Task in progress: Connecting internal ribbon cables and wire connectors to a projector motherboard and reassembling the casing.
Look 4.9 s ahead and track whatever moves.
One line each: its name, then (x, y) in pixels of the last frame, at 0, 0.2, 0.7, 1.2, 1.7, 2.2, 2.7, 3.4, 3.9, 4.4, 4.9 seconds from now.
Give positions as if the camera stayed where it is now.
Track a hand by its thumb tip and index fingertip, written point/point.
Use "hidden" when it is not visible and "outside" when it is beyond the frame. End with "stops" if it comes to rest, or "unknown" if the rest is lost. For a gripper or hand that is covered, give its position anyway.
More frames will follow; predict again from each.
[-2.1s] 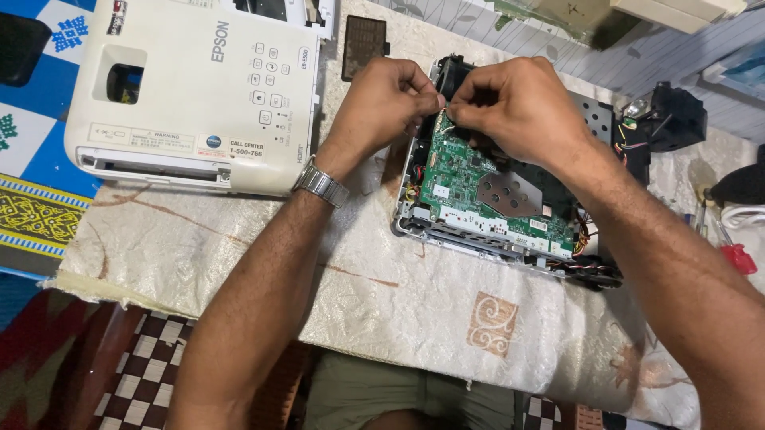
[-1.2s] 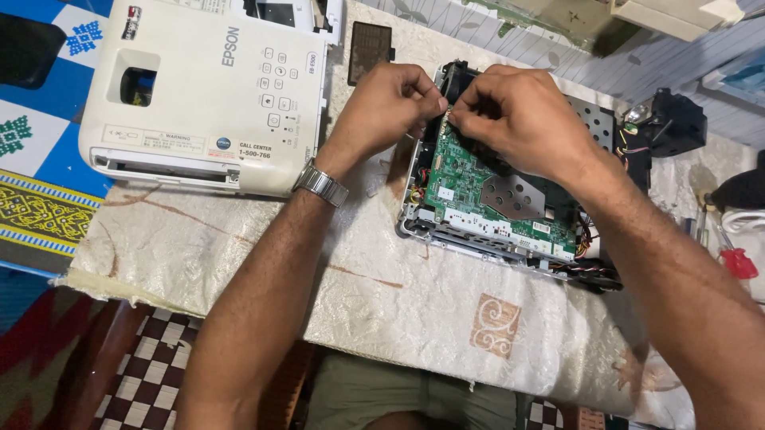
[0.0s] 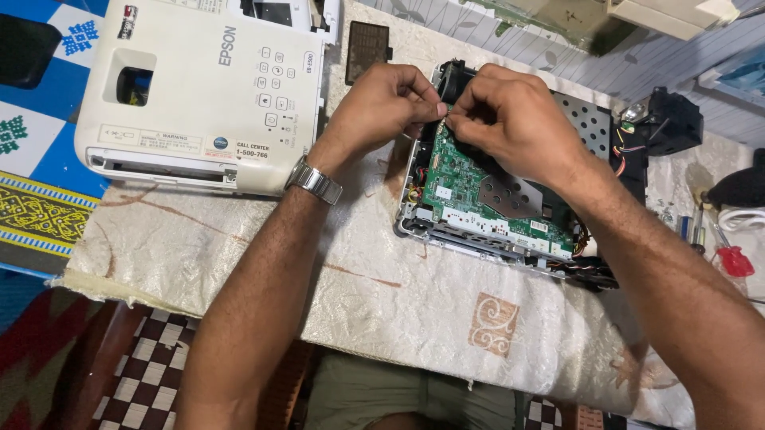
small connector with orange and yellow wires: (446, 117) (446, 118) (446, 117) (448, 115) (447, 118) (445, 120) (445, 120) (444, 123) (461, 125) stops
left hand: (446, 112)/(438, 108) (448, 115)/(437, 110) (443, 108)/(438, 111) (444, 101)/(437, 105) (448, 117)/(437, 118) (446, 123)/(437, 119) (449, 122)/(438, 120) (443, 125)/(439, 119) (451, 131)/(427, 121) (455, 144)/(429, 120) (479, 86)/(402, 58)
right hand: (452, 123)/(462, 124) (451, 123)/(465, 126) (456, 142)/(455, 129) (455, 140)/(458, 122) (456, 138)/(466, 121) (453, 136)/(462, 119) (454, 136)/(461, 120) (452, 140)/(465, 124) (567, 103)/(568, 102) (655, 149)/(658, 127) (673, 154)/(667, 129)

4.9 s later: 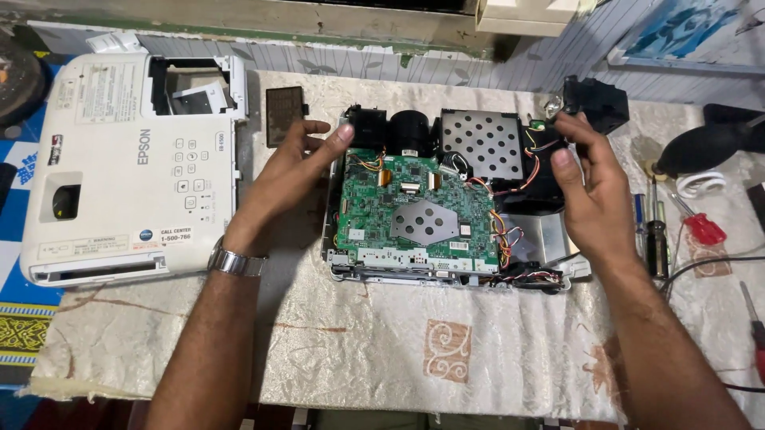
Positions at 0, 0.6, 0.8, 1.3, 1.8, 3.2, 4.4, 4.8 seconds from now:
open projector chassis with green motherboard: (452, 198) (449, 198) (451, 196) (448, 198) (448, 200) (451, 193) (461, 178) (464, 177)
left hand: (343, 135)/(301, 116) (354, 148)/(342, 143) (354, 148)/(342, 142) (348, 167)/(342, 142) (360, 162)/(340, 136) (392, 153)/(343, 122) (328, 136)/(315, 89) (351, 131)/(319, 85)
right hand: (556, 151)/(557, 124) (563, 149)/(553, 124) (559, 151)/(551, 127) (552, 155)/(548, 128) (549, 157)/(546, 129) (619, 138)/(591, 141) (611, 145)/(616, 115) (609, 145)/(614, 113)

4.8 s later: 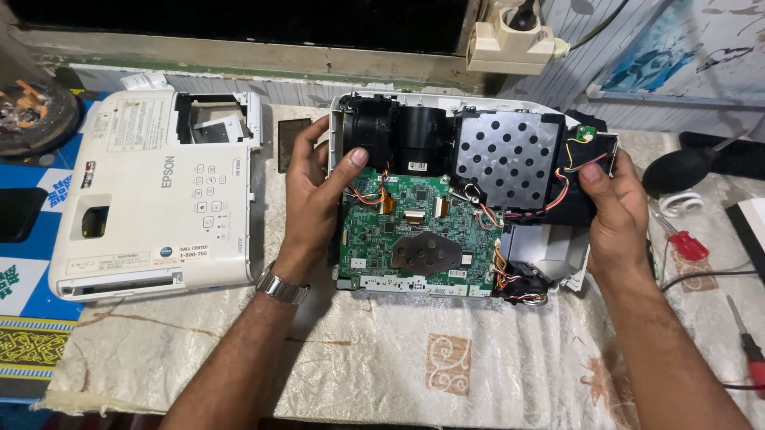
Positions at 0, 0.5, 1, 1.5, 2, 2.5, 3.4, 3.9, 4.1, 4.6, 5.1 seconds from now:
open projector chassis with green motherboard: (459, 198) (456, 200) (458, 199) (456, 199) (456, 199) (459, 199) (449, 200) (448, 217) stops
left hand: (358, 156)/(329, 117) (365, 163)/(327, 115) (394, 187)/(328, 113) (399, 192)/(329, 110) (398, 192)/(330, 110) (396, 190)/(328, 113) (359, 152)/(339, 114) (366, 155)/(343, 150) (367, 156)/(347, 150) (367, 150)/(347, 151) (362, 149)/(348, 153)
right hand: (586, 167)/(589, 140) (572, 172)/(590, 142) (543, 195)/(620, 119) (532, 203)/(619, 121) (531, 204)/(618, 122) (582, 185)/(612, 121) (606, 186)/(598, 126) (586, 173)/(561, 147) (575, 172)/(556, 148) (563, 170)/(553, 152) (558, 170)/(550, 154)

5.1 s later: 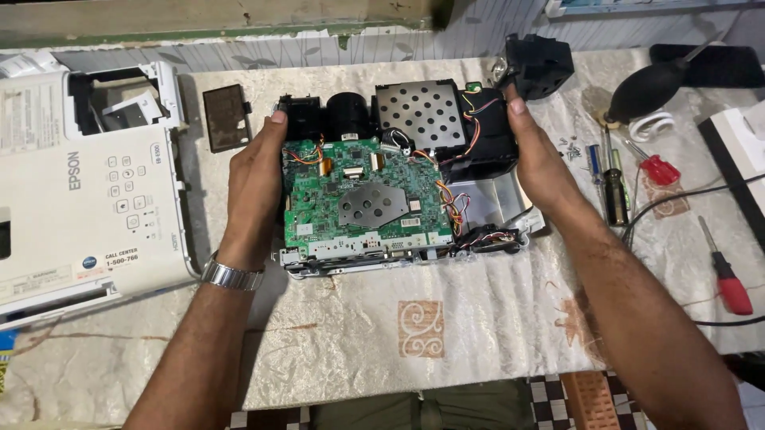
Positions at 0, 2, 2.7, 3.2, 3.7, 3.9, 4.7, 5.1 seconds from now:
open projector chassis with green motherboard: (400, 179) (447, 182) (428, 178) (413, 183) (399, 184) (388, 184) (383, 183) (377, 180)
left hand: (282, 110)/(279, 118) outside/(573, 415) (266, 120)/(264, 117) (254, 126)/(260, 120) (249, 129)/(262, 117) (222, 130)/(255, 115) (248, 124)/(265, 114) (252, 122)/(265, 112)
right hand: (513, 104)/(507, 87) (532, 99)/(510, 93) (566, 93)/(506, 92) (574, 93)/(511, 93) (557, 93)/(507, 103) (558, 96)/(500, 102) (468, 203)/(456, 193) (446, 201)/(438, 191)

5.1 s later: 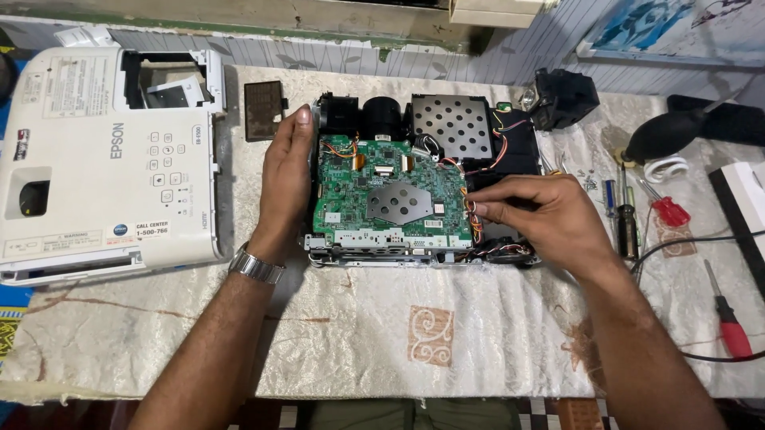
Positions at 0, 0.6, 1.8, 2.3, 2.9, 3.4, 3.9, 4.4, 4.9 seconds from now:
left hand: (305, 114)/(311, 108) (308, 114)/(315, 108) (312, 113)/(318, 109) (355, 154)/(300, 93) (381, 192)/(316, 92) (343, 150)/(300, 86) (507, 377)/(531, 328) outside/(398, 412) (192, 281)/(96, 266)
right hand: (476, 211)/(469, 201) (461, 218)/(468, 196) (456, 216)/(452, 199) (502, 164)/(501, 143) (490, 174)/(487, 154) (497, 169)/(489, 154) (505, 164)/(495, 163) (502, 167)/(496, 163) (495, 173)/(494, 165)

